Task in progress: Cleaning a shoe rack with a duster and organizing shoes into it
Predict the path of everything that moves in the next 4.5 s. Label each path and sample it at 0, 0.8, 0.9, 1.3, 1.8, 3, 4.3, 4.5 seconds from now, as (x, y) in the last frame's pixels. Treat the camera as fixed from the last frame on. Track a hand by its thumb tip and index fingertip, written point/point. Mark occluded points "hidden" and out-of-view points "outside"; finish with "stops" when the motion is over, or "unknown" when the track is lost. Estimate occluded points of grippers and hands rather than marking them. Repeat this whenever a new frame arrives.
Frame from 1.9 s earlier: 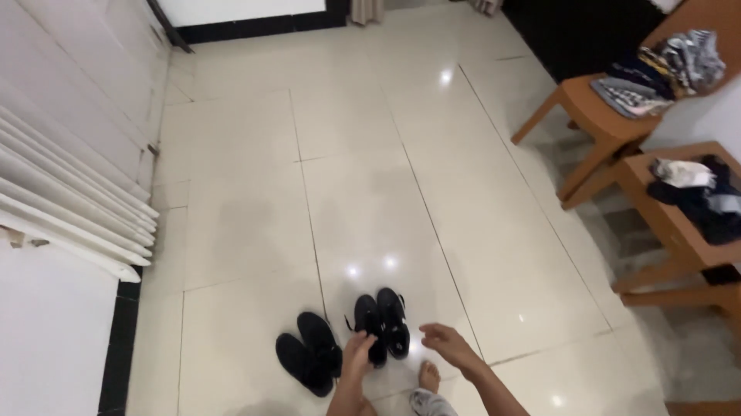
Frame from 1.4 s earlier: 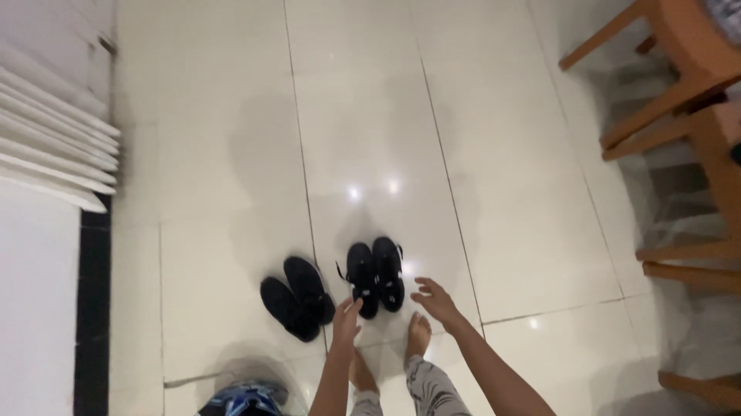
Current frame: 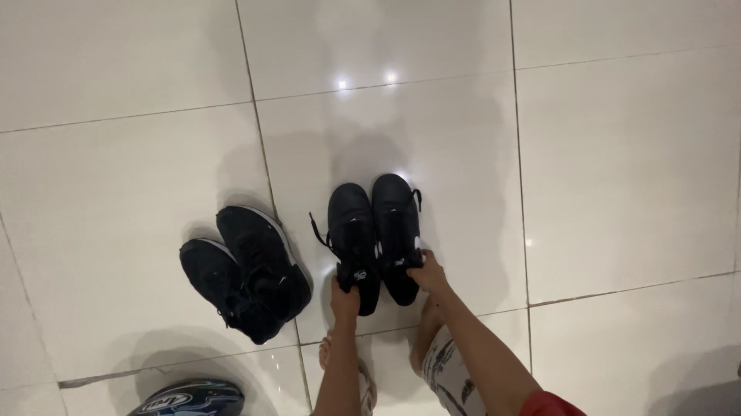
black Nike sneaker with white swoosh (left shoe): (353, 245) (360, 258) (364, 265) (378, 316) (352, 396) hidden hidden outside
black Nike sneaker with white swoosh (right shoe): (397, 236) (407, 247) (415, 251) (461, 286) (534, 409) hidden hidden outside
left hand: (354, 284)/(334, 270) (356, 311)/(353, 305) (360, 323)/(355, 314) (369, 393)/(351, 352) outside outside outside outside
right hand: (408, 271)/(423, 250) (426, 285)/(431, 267) (435, 290)/(440, 270) (493, 352)/(493, 316) outside unknown

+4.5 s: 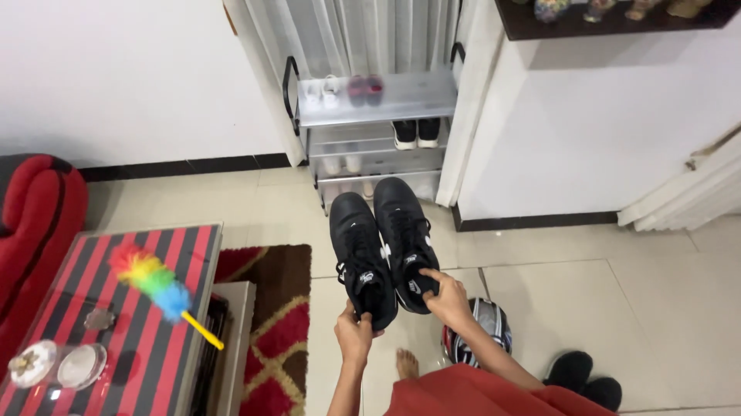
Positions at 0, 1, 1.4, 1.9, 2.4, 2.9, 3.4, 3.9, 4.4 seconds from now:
black Nike sneaker with white swoosh (left shoe): (361, 259) (340, 180) (347, 164) (353, 153) (360, 152) (362, 158) (364, 144) stops
black Nike sneaker with white swoosh (right shoe): (406, 243) (366, 163) (372, 149) (381, 141) (382, 140) (382, 138) (389, 127) stops
left hand: (367, 314)/(363, 296) (325, 189)/(328, 186) (336, 168)/(338, 166) (347, 145)/(349, 143) (354, 134)/(355, 133) (352, 133)/(352, 140) (336, 147)/(333, 150) stops
right hand: (430, 292)/(423, 267) (369, 184)/(371, 179) (378, 165)/(378, 161) (388, 143)/(388, 138) (392, 129)/(394, 126) (389, 125)/(393, 124) (362, 135)/(365, 120) (364, 138)/(373, 127) (403, 130)/(404, 117)

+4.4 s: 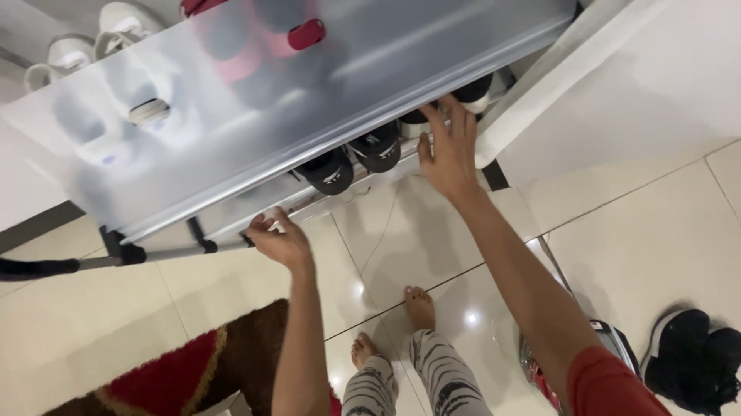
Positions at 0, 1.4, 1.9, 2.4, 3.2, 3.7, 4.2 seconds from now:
black Nike sneaker with white swoosh (left shoe): (326, 172) (337, 155) (338, 155) (338, 155) (338, 155) hidden hidden
black Nike sneaker with white swoosh (right shoe): (376, 148) (376, 138) (384, 133) (384, 133) (384, 133) hidden hidden
left hand: (278, 208)/(264, 216) (340, 163)/(317, 136) (366, 191)/(336, 167) (471, 313)/(440, 280) outside outside outside
right hand: (422, 136)/(420, 105) (373, 146)/(382, 101) (398, 187)/(421, 136) (515, 335)/(559, 301) outside outside outside

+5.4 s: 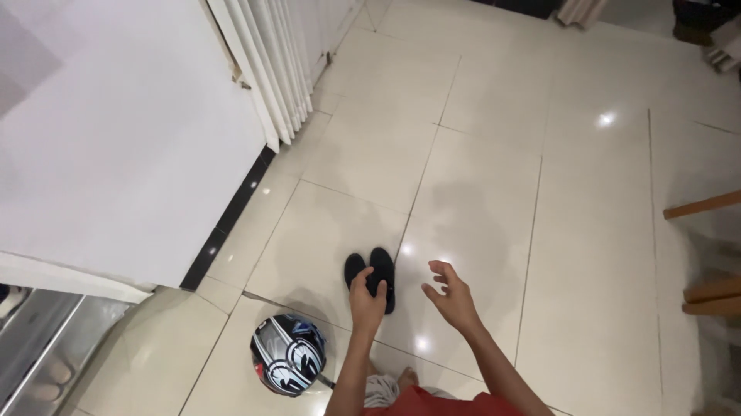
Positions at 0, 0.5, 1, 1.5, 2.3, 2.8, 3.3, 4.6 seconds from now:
black knit running shoe with white sole (left shoe): (354, 272) (354, 272) (354, 272) (354, 272) (361, 244) (360, 249) (354, 247) (320, 209)
black knit running shoe with white sole (right shoe): (383, 275) (383, 275) (383, 275) (383, 275) (387, 244) (385, 245) (377, 253) (364, 196)
left hand: (382, 278)/(369, 265) (369, 248)/(360, 241) (362, 247)/(355, 245) (367, 263)/(361, 262) (369, 267)/(368, 272) (367, 270)/(364, 271) (367, 260)/(360, 259) (367, 251)/(353, 243)
right hand: (422, 283)/(429, 261) (399, 244)/(403, 230) (388, 241)/(389, 231) (390, 257)/(390, 250) (385, 265)/(387, 266) (386, 257)/(387, 258) (378, 270)/(385, 260) (394, 236)/(399, 211)

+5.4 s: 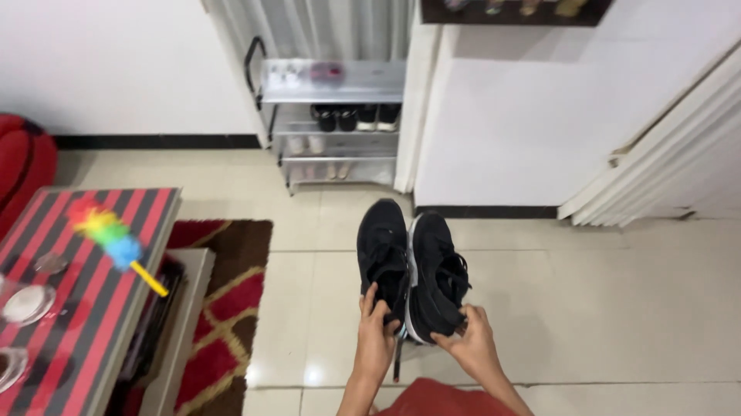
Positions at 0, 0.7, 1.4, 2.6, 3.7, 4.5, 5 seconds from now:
black knit running shoe with white sole (left shoe): (383, 261) (281, 230) (261, 171) (285, 127) (290, 125) (293, 127) (302, 141)
black knit running shoe with white sole (right shoe): (435, 275) (333, 229) (303, 171) (310, 127) (316, 132) (309, 127) (318, 125)
left hand: (392, 324)/(387, 316) (296, 277)/(287, 271) (263, 203)/(257, 196) (281, 146)/(280, 140) (295, 136)/(291, 135) (297, 130)/(297, 126) (291, 144)/(292, 143)
right hand: (434, 335)/(454, 315) (337, 276)/(353, 255) (301, 203)/(314, 185) (307, 146)/(314, 135) (316, 140)/(322, 130) (307, 135)/(304, 121) (308, 133)/(308, 124)

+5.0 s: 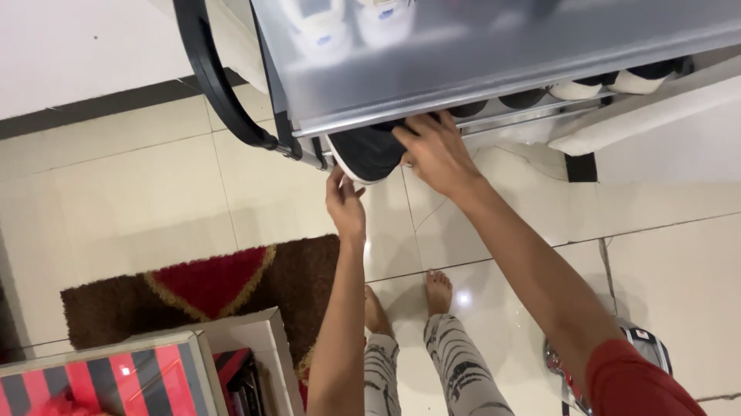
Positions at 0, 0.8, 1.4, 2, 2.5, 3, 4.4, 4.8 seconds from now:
black knit running shoe with white sole (left shoe): (365, 154) (365, 150) (365, 145) (364, 149) (342, 134) (347, 131) (342, 127) (346, 120)
black knit running shoe with white sole (right shoe): (417, 122) (402, 120) (407, 116) (407, 120) (396, 114) (394, 119) (403, 109) (403, 109)
left hand: (344, 178)/(342, 166) (335, 138)/(340, 139) (339, 148)/(323, 144) (341, 139)/(341, 144) (339, 143)/(343, 141) (341, 140)/(341, 149) (354, 110)/(354, 110) (397, 103)/(357, 79)
right hand: (404, 166)/(397, 138) (409, 151)/(406, 135) (410, 142)/(407, 137) (412, 145)/(409, 143) (376, 123)/(368, 96) (378, 135)/(405, 80) (466, 83)/(478, 60) (476, 96)/(492, 69)

